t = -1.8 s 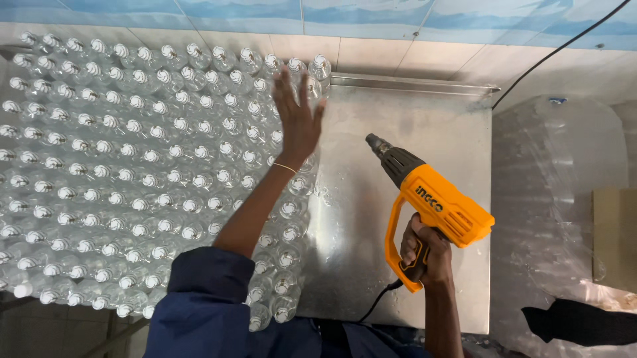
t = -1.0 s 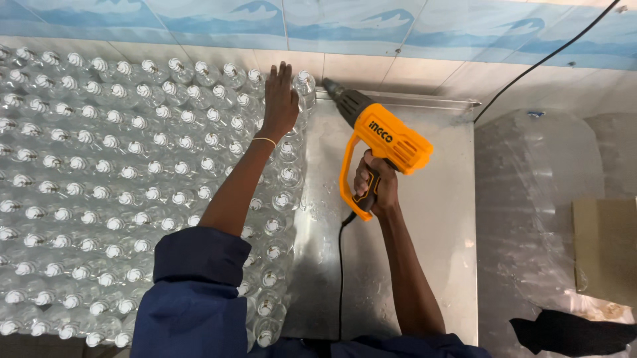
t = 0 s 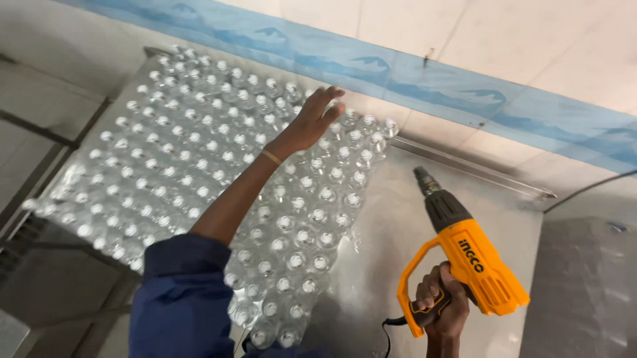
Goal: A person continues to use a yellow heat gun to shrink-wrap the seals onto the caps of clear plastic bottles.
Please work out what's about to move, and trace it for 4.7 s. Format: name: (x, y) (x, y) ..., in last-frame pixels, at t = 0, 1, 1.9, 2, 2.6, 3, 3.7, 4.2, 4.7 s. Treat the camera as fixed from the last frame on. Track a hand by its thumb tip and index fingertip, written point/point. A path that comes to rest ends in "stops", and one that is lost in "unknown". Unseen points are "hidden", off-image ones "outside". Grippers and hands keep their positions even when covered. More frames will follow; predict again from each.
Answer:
yellow heat gun: (473, 259) outside (207, 332) (198, 328) (205, 348) (228, 332) (255, 334) (261, 298) (279, 291)
left hand: (341, 120)/(347, 102) (214, 290)/(206, 262) outside outside outside outside (189, 313)/(194, 308) (212, 261)/(208, 252) (212, 237)/(200, 232)
right hand: (445, 278)/(441, 281) outside unknown

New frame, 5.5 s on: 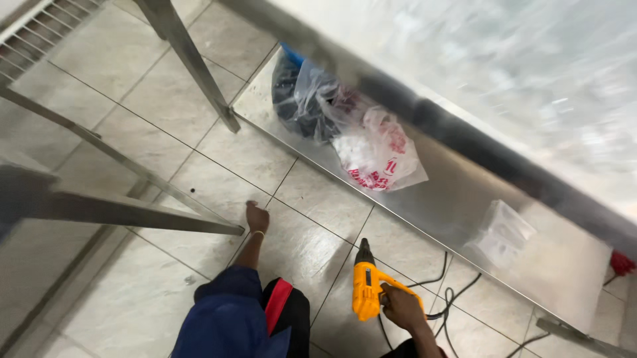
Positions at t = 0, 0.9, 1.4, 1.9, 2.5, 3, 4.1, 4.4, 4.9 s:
yellow heat gun: (366, 286) hidden hidden outside outside outside (530, 322) (535, 318) (560, 321)
small clear plastic cap seal: (252, 203) hidden hidden hidden hidden hidden hidden hidden outside
left hand: (264, 209)/(259, 200) (387, 355)/(383, 345) outside outside outside outside outside outside outside

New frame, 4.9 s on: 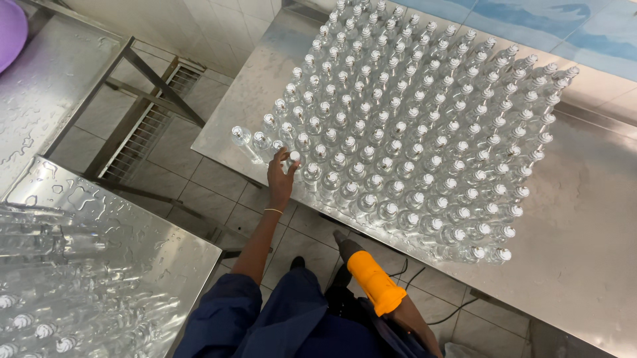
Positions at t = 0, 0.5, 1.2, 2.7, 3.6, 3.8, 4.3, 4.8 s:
yellow heat gun: (372, 278) (398, 250) (394, 260) (350, 230) (419, 258) (402, 249) (359, 225) (462, 278)
left hand: (301, 163)/(287, 147) (289, 164)/(288, 149) (292, 171)/(294, 152) (288, 172)/(295, 153) (320, 122)/(314, 99) (289, 96)/(275, 74) (287, 107)/(277, 92) (303, 100)/(288, 76)
right hand: (375, 307)/(379, 281) (380, 299)/(375, 259) (364, 327)/(369, 266) (332, 258)/(335, 256) (386, 282)/(388, 278) (372, 275)/(375, 270) (341, 252)/(343, 252) (429, 295)/(428, 291)

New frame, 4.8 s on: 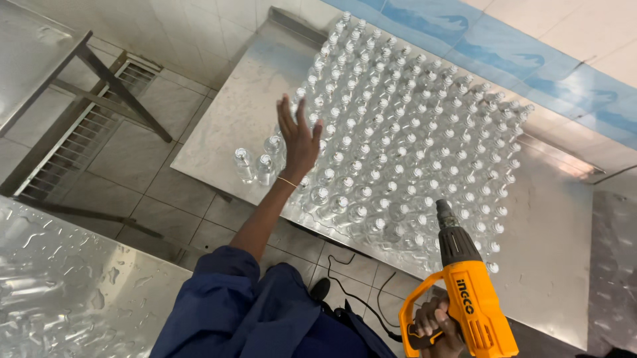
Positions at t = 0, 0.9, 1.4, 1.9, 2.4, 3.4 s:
yellow heat gun: (472, 298) outside outside outside (566, 299) (556, 271)
left hand: (323, 125)/(306, 99) (395, 310)/(406, 292) (427, 346)/(431, 334) (431, 349)/(434, 336) (443, 328)/(439, 315) (479, 334)/(468, 319)
right hand: (442, 316)/(441, 312) outside outside outside (548, 312)/(554, 310) (564, 287)/(566, 280)

